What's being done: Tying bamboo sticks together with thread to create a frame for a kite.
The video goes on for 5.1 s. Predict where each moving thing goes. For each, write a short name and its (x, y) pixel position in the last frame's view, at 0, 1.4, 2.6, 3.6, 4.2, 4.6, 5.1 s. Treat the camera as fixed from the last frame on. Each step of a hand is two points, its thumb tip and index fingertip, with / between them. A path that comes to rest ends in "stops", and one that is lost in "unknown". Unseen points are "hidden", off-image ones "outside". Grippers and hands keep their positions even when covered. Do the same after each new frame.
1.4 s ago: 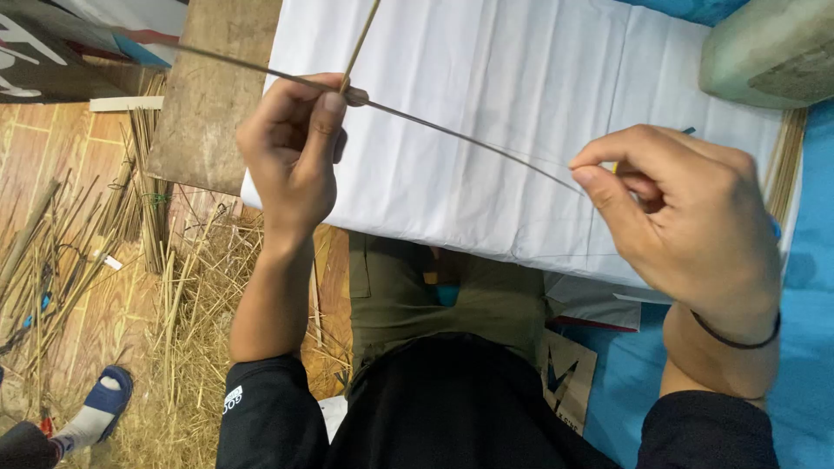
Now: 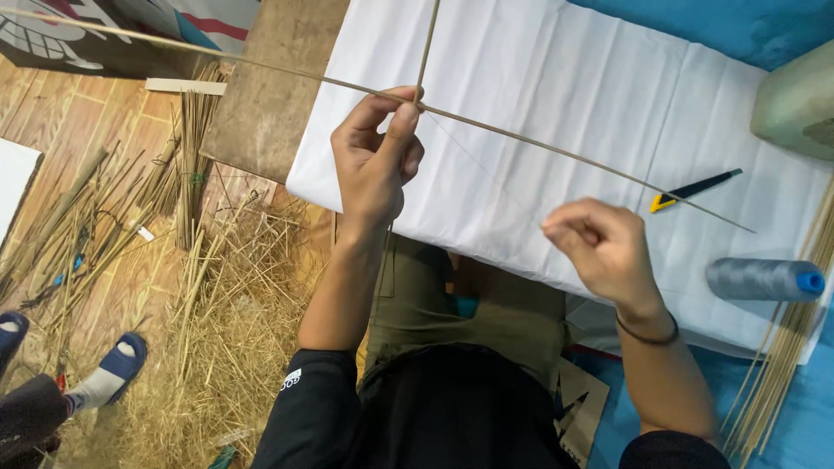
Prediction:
crossed bamboo sticks (kite frame): (417, 104) (395, 85) (391, 88) (450, 138) (419, 120) (413, 125) (405, 128)
length of thin grey thread: (482, 167) (480, 143) (472, 149) (506, 140) (498, 168) (495, 167) (488, 167)
left hand: (406, 103)/(413, 98) (387, 93)/(384, 84) (383, 95)/(387, 81) (442, 143)/(444, 131) (397, 122)/(406, 88) (402, 137)/(409, 115) (392, 133)/(406, 113)
right hand: (543, 228)/(544, 226) (560, 202)/(560, 207) (544, 211)/(545, 210) (565, 154)/(562, 147) (569, 216)/(571, 214) (568, 202)/(567, 204) (564, 202)/(563, 204)

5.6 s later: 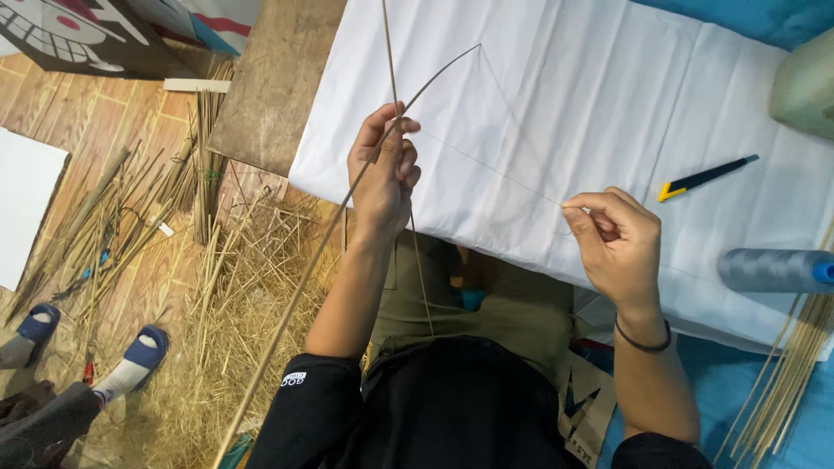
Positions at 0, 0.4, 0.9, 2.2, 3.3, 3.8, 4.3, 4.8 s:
crossed bamboo sticks (kite frame): (399, 117) (410, 101) (432, 69) (503, 92) (445, 111) (467, 139) (513, 204) (425, 97)
length of thin grey thread: (485, 165) (502, 158) (527, 148) (627, 172) (521, 166) (586, 207) (542, 182) (502, 160)
left hand: (390, 120)/(397, 103) (405, 95)/(389, 81) (432, 77)/(412, 86) (495, 103)/(483, 97) (444, 123)/(433, 109) (468, 146)/(458, 141) (506, 203)/(507, 193) (419, 106)/(414, 94)
right hand: (563, 203)/(562, 204) (573, 201)/(572, 203) (593, 198)/(591, 200) (761, 243)/(780, 230) (593, 227)/(596, 232) (715, 288)/(729, 269) outside (582, 230)/(580, 228)

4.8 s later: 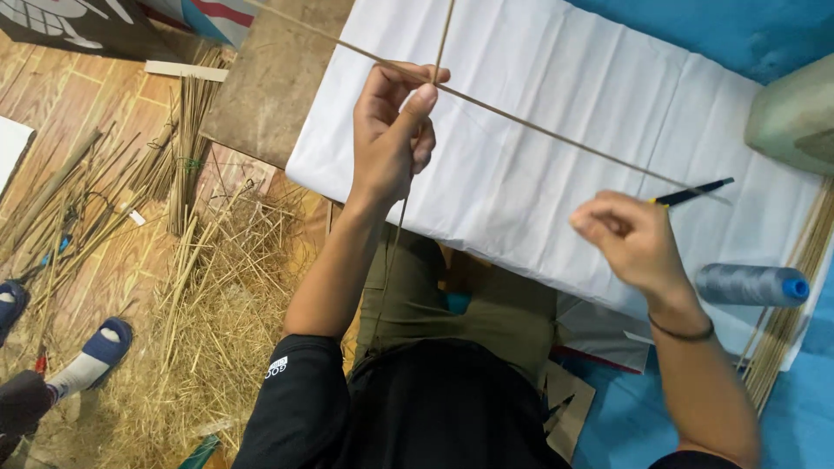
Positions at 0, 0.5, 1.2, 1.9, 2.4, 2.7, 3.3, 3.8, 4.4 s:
crossed bamboo sticks (kite frame): (435, 85) (479, 162) (424, 89) (494, 203) (421, 93) (418, 78) (418, 114) (422, 110) (443, 11)
length of thin grey thread: (503, 154) (499, 156) (492, 159) (499, 156) (504, 153) (530, 153) (502, 178) (506, 172) hidden
left hand: (430, 93)/(424, 81) (475, 166)/(467, 161) (420, 99)/(407, 85) (487, 207)/(484, 194) (417, 107)/(399, 85) (412, 93)/(399, 75) (415, 127)/(401, 106) (415, 139)/(430, 133) (432, 50)/(447, 49)
right hand: (578, 224)/(577, 222) (777, 227)/(778, 209) (576, 241)/(577, 236) (742, 33)/(745, 68) (587, 219)/(587, 210) (631, 232)/(646, 217) (581, 243)/(590, 230) (585, 234)/(595, 221) (605, 193)/(611, 188)

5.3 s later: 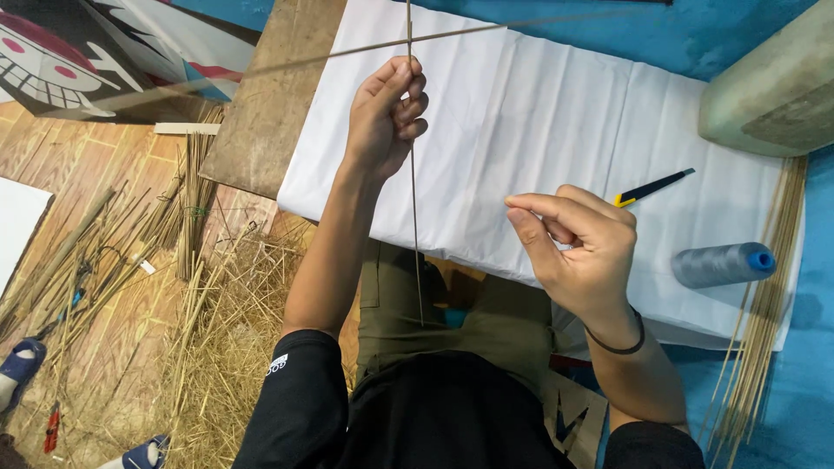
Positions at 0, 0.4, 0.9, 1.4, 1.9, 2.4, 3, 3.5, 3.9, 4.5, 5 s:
crossed bamboo sticks (kite frame): (409, 40) (412, 47) (416, 44) (402, 20) (380, 14) (385, 45) (426, 145) (450, 165) (375, 58) (371, 60) (380, 67)
length of thin grey thread: hidden hidden hidden hidden hidden hidden (602, 131) (529, 146) (512, 106) (571, 124) (524, 146)
left hand: (405, 67)/(417, 71) (408, 71)/(416, 74) (408, 62)/(413, 69) (395, 36)/(396, 41) (369, 28)/(367, 30) (367, 47)/(365, 43) (410, 123)/(408, 131) (433, 151)/(426, 158) (363, 70)/(369, 64) (365, 77)/(374, 81) (376, 82)/(386, 88)
right hand: (510, 212)/(511, 204) (505, 215)/(504, 205) (531, 197)/(527, 187) (517, 153)/(509, 148) (526, 226)/(523, 206) (666, 257)/(674, 251) (803, 126)/(794, 124) (595, 129)/(595, 128) (632, 155)/(634, 152) (767, 197)/(753, 189) (672, 219)/(680, 214)

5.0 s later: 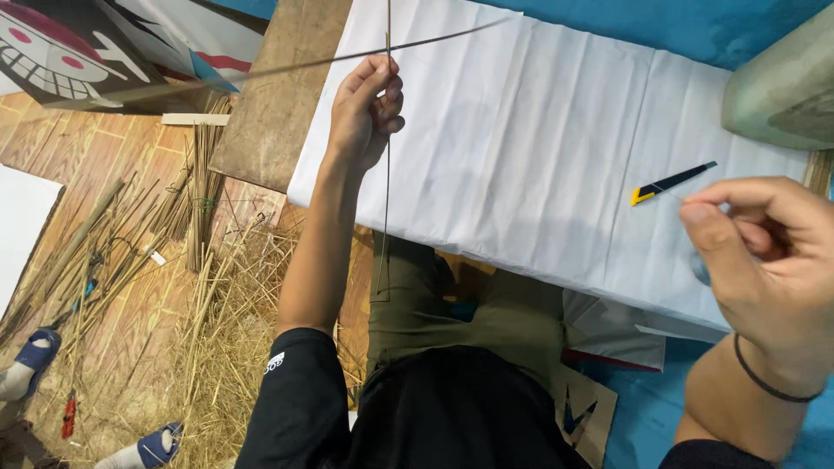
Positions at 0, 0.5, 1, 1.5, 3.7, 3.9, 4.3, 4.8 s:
crossed bamboo sticks (kite frame): (388, 50) (383, 63) (382, 66) (386, 70) (440, 109) (468, 128) (502, 170) (475, 172)
length of thin grey thread: (537, 130) (531, 118) (543, 109) (541, 113) hidden hidden hidden (491, 193)
left hand: (384, 65)/(394, 71) (382, 72)/(385, 81) (380, 81)/(381, 86) (385, 81)/(387, 86) (436, 115)/(436, 109) (461, 129)/(462, 128) (495, 171)/(496, 174) (467, 176)/(476, 170)
right hand: (692, 205)/(701, 200) (690, 161)/(692, 158) (719, 143)/(716, 140) (712, 153)/(711, 151) unknown

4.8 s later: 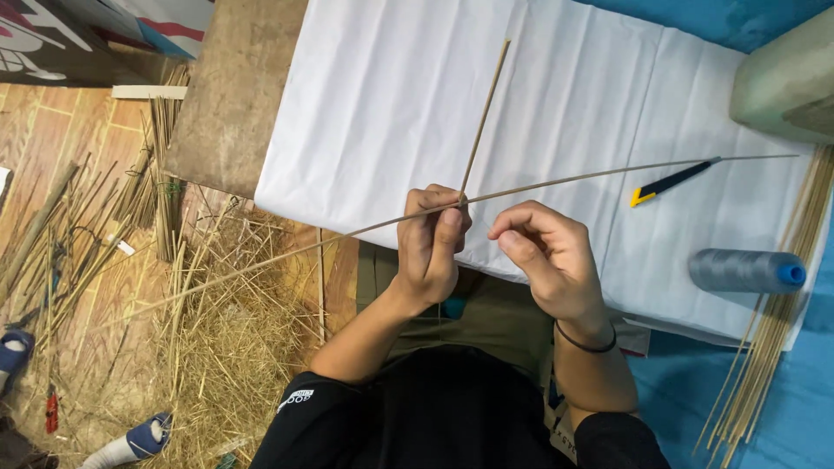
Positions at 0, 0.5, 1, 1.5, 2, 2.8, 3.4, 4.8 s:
length of thin grey thread: (481, 224) (467, 200) (481, 197) (475, 194) (475, 194) (480, 198) (512, 217) (480, 203)
left hand: (452, 208)/(462, 198) (444, 206)/(447, 193) (455, 206)/(460, 196) (461, 207)/(464, 194) (460, 209)/(457, 186) (463, 208)/(471, 194) (465, 213)/(466, 201) (473, 213)/(474, 194)
right hand: (502, 234)/(488, 235) (510, 237)/(497, 238) (491, 202)/(493, 202) (476, 184)/(489, 180) (486, 180)/(528, 188) (502, 193)/(502, 192) (555, 218)/(585, 227) (482, 193)/(488, 192)

